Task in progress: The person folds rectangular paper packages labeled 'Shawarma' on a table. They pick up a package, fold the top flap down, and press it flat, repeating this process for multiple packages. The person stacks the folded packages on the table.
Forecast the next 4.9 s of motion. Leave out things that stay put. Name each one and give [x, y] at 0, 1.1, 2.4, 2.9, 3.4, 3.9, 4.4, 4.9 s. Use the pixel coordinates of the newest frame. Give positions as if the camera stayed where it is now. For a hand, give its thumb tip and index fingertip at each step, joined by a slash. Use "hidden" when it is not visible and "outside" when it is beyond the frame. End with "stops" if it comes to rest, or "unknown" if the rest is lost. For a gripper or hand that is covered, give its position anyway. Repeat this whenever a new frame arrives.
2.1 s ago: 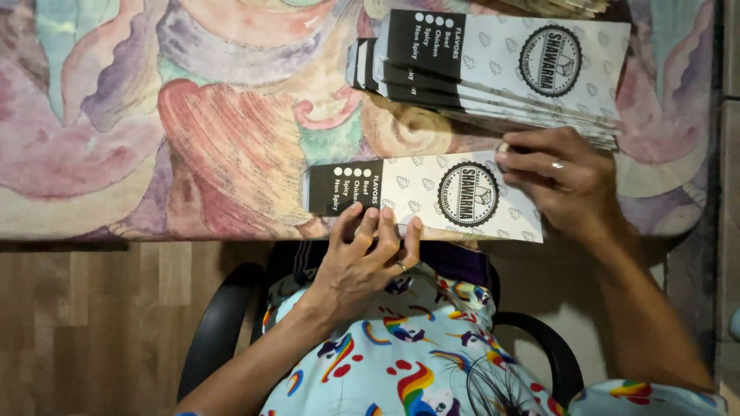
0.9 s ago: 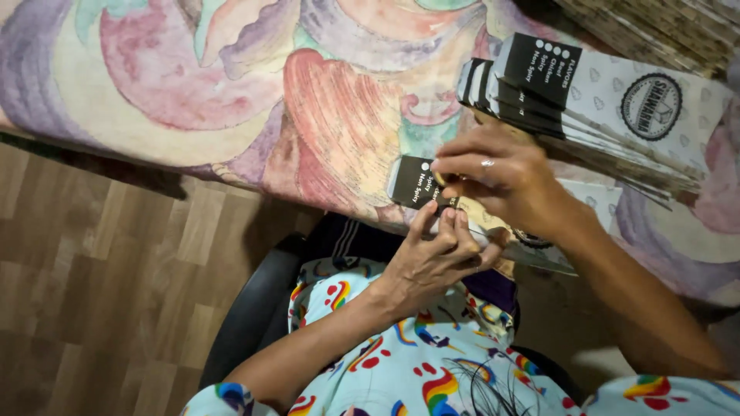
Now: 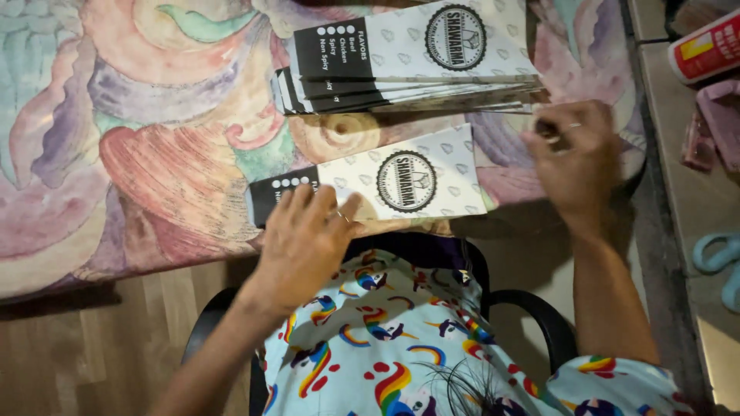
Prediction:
small tape roll: [548, 133] hidden [564, 132] stops
Shawarma paper wrapper: [370, 185] [385, 181] hidden [190, 55] outside [442, 60] [411, 74] [426, 77]
Shawarma paper wrapper: hidden hidden hidden [377, 32] [406, 79] hidden hidden hidden
left hand: [355, 220]/[357, 198] [336, 167]/[327, 168] unknown
right hand: [526, 134]/[535, 119] [474, 141]/[503, 92] [515, 43]/[513, 43] outside/[529, 0] [521, 58]/[506, 51] outside outside [549, 50]/[532, 12]

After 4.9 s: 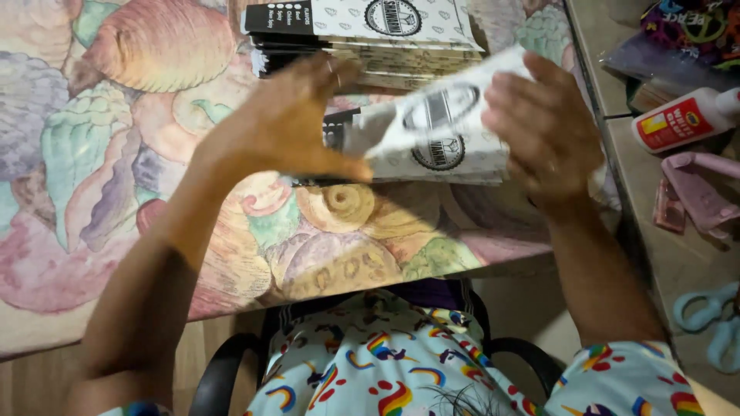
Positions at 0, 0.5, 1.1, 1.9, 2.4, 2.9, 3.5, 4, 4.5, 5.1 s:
bunch of Shawarma paper wrappers: [428, 113] [378, 180] [336, 242] [347, 252] [186, 204] [305, 207] [263, 209] [262, 223] [338, 231] [155, 239]
Shawarma paper wrapper: hidden hidden hidden hidden hidden hidden [424, 151] [397, 146] [397, 146] hidden
left hand: [372, 182]/[364, 78] [334, 228]/[344, 156] [327, 284]/[324, 197] [314, 302]/[318, 217] [156, 280]/[126, 238] [264, 266]/[267, 184] [217, 281]/[214, 226] [214, 304]/[201, 221] [288, 297]/[285, 207] [137, 325]/[104, 247]
right hand: [502, 146]/[488, 115] [529, 160]/[529, 82] [450, 192]/[453, 142] [477, 192]/[478, 169] [522, 125]/[524, 114] [446, 168]/[445, 149] [496, 133]/[495, 124] [490, 126]/[489, 143] [438, 186]/[431, 170] [511, 125]/[511, 121]

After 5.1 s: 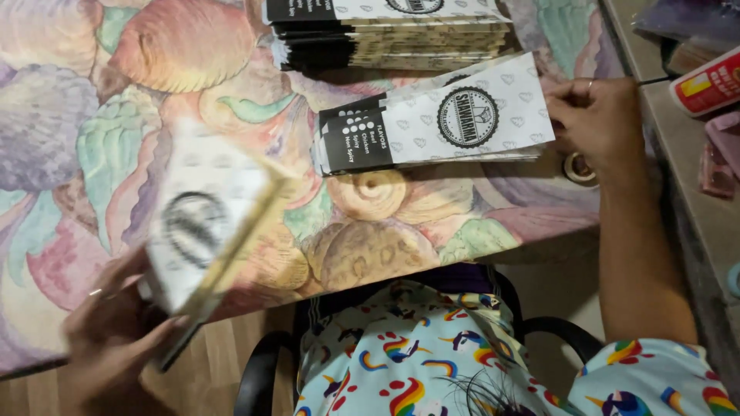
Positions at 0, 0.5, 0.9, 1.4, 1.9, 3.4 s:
bunch of Shawarma paper wrappers: [194, 237] [370, 226] [318, 233] [316, 231] [374, 231] [356, 226]
Shawarma paper wrapper: hidden hidden [432, 170] [429, 127] stops
left hand: [186, 322]/[149, 247] [330, 299]/[313, 212] [284, 302]/[266, 231] [279, 308]/[253, 236] [334, 301]/[319, 219] [315, 298]/[297, 220]
right hand: [544, 98]/[545, 93] [451, 176]/[450, 160] [505, 133]/[505, 120] [495, 135]/[496, 127] [467, 179]/[459, 164] [481, 159]/[478, 150]

